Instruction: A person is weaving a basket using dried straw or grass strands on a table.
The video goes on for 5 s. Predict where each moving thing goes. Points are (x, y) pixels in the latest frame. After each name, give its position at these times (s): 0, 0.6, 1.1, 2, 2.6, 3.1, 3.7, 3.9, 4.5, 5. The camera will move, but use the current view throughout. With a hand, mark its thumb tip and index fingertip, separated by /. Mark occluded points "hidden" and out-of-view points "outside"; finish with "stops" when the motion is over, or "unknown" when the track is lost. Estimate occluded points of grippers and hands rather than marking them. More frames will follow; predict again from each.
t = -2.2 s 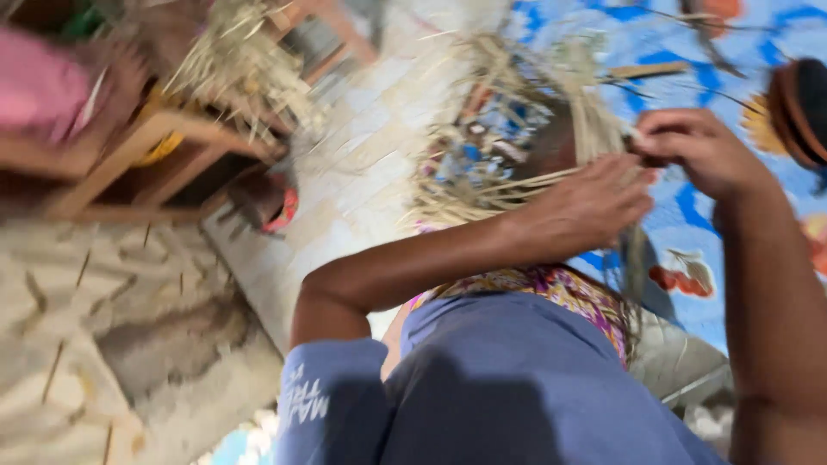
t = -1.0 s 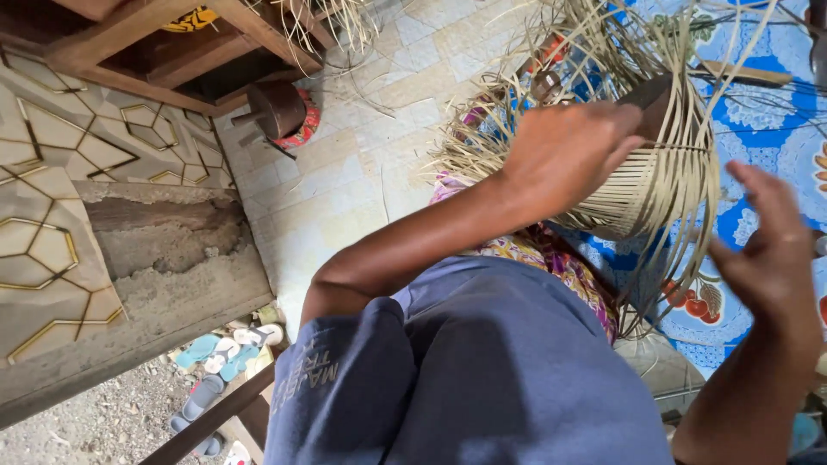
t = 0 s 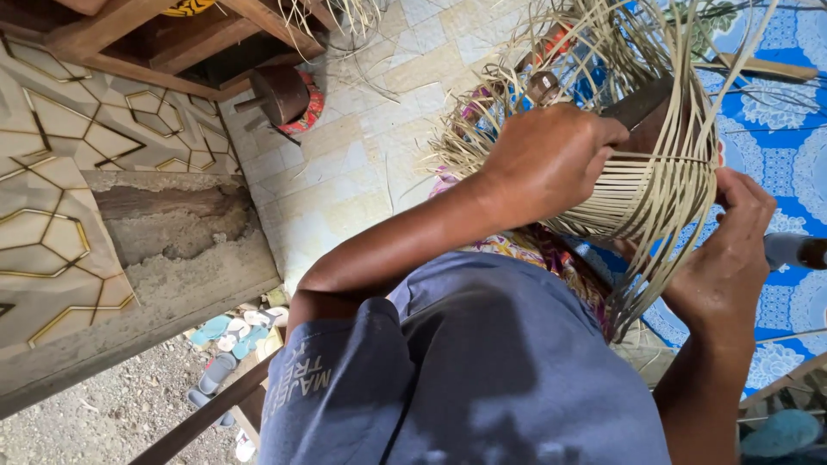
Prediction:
partly woven straw basket on wooden mold: (640, 168) (632, 167) (630, 167) (649, 162) (650, 174) (658, 164) (655, 163) (653, 166) (650, 163) (636, 167)
left hand: (597, 146)/(623, 138) (593, 137)/(600, 145) (601, 139)/(594, 141) (611, 157)/(636, 137) (713, 137)/(705, 150) (645, 132)/(632, 144) (614, 149)/(615, 129) (610, 154)/(611, 134) (600, 154)/(623, 123) (599, 149)/(621, 124)
right hand: (616, 245)/(709, 175) (614, 245)/(707, 174) (613, 242)/(701, 172) (625, 231)/(734, 169) (638, 232)/(730, 171) (653, 234)/(743, 172) (669, 237)/(740, 173) (627, 236)/(735, 169) (622, 227)/(732, 171) (658, 164)/(717, 152)

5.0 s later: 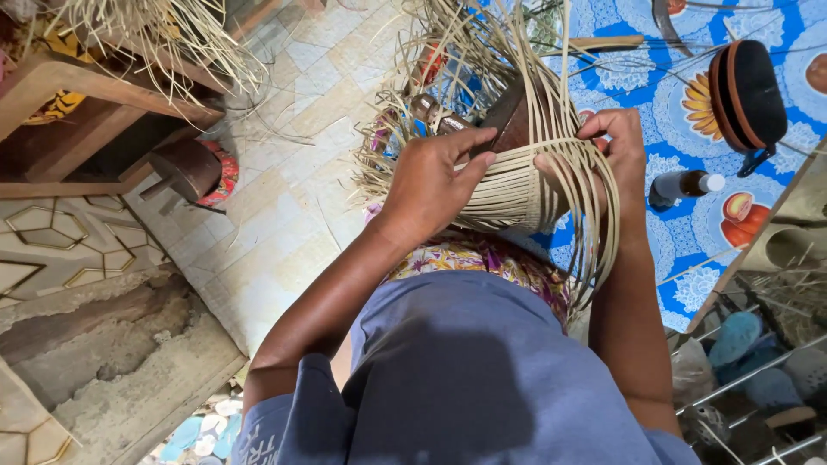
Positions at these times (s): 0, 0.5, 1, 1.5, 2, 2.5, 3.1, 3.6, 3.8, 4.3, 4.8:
partly woven straw basket on wooden mold: (523, 161) (517, 157) (520, 158) (521, 160) (516, 158) (507, 159) (510, 163) (486, 162) (483, 166) (491, 162) (495, 162)
left hand: (486, 155)/(497, 129) (490, 159)/(482, 156) (487, 159)/(477, 149) (484, 163)/(473, 162) (483, 161)/(472, 160) (481, 164)/(469, 162) (479, 161)/(475, 165) (471, 159)/(472, 164) (458, 166)/(462, 171) (415, 151)/(415, 151) (466, 72)/(461, 82)
right hand: (540, 154)/(584, 130) (539, 152)/(583, 136) (538, 154)/(580, 130) (583, 129)/(575, 119) (529, 161)/(551, 127) (535, 154)/(553, 136) (533, 152)/(545, 147) (473, 197)/(473, 159) (471, 200)/(474, 161) (475, 194)/(477, 164) (482, 189)/(486, 161)

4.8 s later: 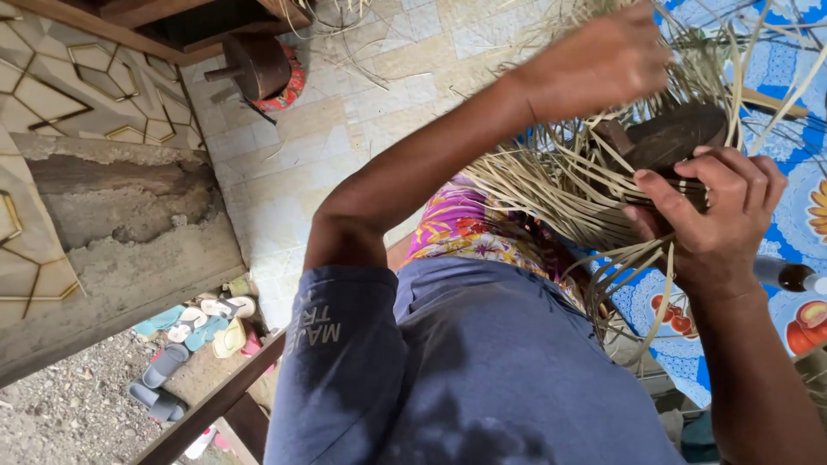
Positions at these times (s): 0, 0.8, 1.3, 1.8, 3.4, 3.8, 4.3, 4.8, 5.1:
partly woven straw basket on wooden mold: (642, 178) (642, 178) (641, 175) (639, 172) (666, 189) (666, 178) (657, 179) (663, 184) (679, 193)
left hand: (649, 74)/(636, 83) (621, 22)/(608, 50) (546, 144)/(543, 157) (584, 115)/(573, 118) unknown
right hand: (625, 201)/(642, 174) (625, 203)/(641, 174) (628, 202)/(640, 172) (625, 199)/(639, 167) (636, 217)/(649, 174) (641, 213)/(650, 176) (653, 243)/(709, 184) (716, 176)/(722, 170) (766, 168)/(758, 162)

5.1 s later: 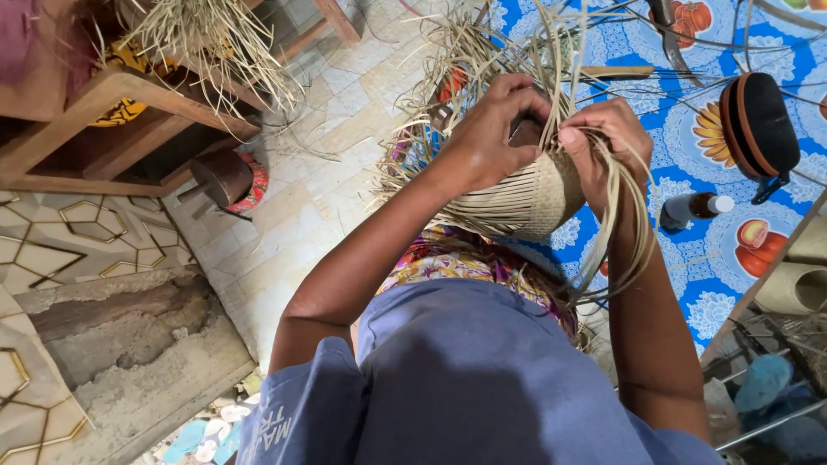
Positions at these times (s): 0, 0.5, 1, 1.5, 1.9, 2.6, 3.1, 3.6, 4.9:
partly woven straw basket on wooden mold: (523, 171) (522, 170) (520, 171) (516, 162) (526, 164) (524, 161) (533, 162) stops
left hand: (538, 155)/(546, 125) (539, 152)/(537, 153) (538, 149)/(538, 149) (541, 150)/(529, 97) (548, 151)/(545, 147) (547, 150)/(534, 82) (551, 152)/(552, 149) (554, 147)/(552, 135) (554, 145)/(558, 94)
right hand: (561, 130)/(564, 128) (543, 146)/(552, 138) (546, 173)/(540, 177) (538, 129)/(549, 125) (557, 140)/(563, 123) (571, 122)/(565, 135) (564, 138)/(571, 121) (571, 149)/(573, 153) (581, 141)/(580, 148)

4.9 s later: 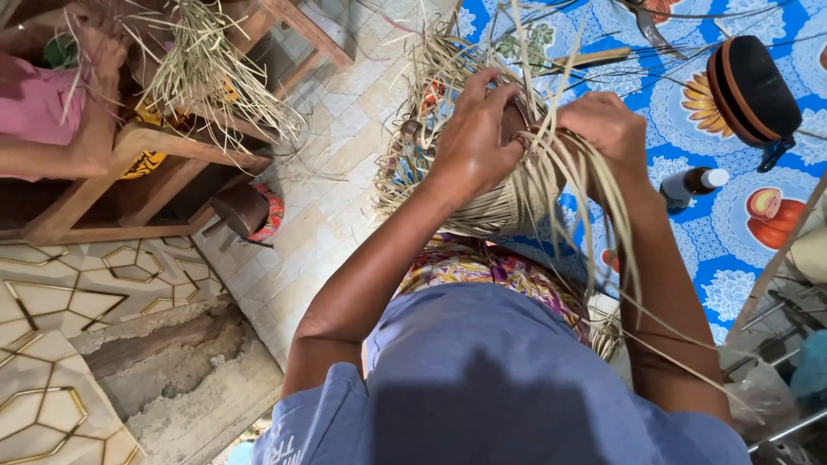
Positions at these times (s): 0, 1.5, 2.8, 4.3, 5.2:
left hand: (521, 147)/(517, 97) (526, 163)/(531, 156) (525, 160)/(535, 157) (555, 142)/(529, 144) (544, 137)/(543, 135)
right hand: (538, 142)/(545, 147) (552, 134)/(562, 115) (597, 117)/(594, 113) (565, 147)/(597, 156) (567, 130)/(575, 127)

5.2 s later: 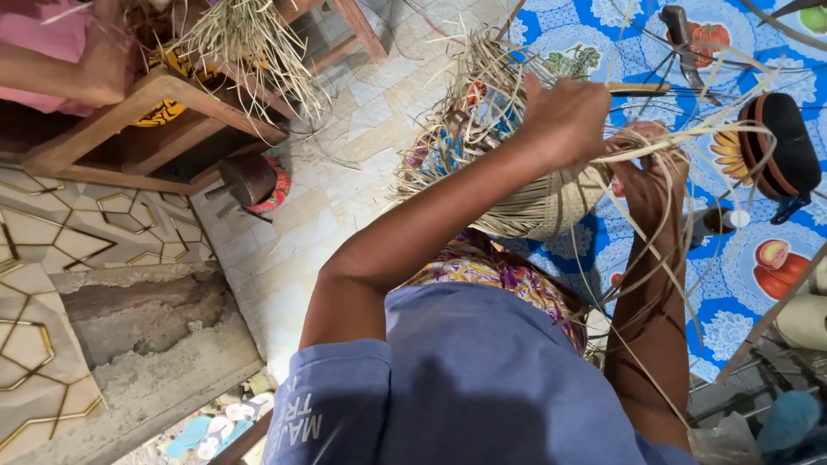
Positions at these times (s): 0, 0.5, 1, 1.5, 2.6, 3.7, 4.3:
left hand: (587, 145)/(589, 141) (606, 151)/(592, 147) (590, 153)/(572, 158) (584, 146)/(600, 148) (572, 151)/(576, 143) (576, 146)/(616, 97) (602, 125)/(610, 129)
right hand: (606, 144)/(614, 143) (605, 143)/(613, 138) (622, 146)/(630, 146) (608, 153)/(609, 137) (625, 118)/(618, 122) (631, 114)/(626, 120) (578, 176)/(579, 148)

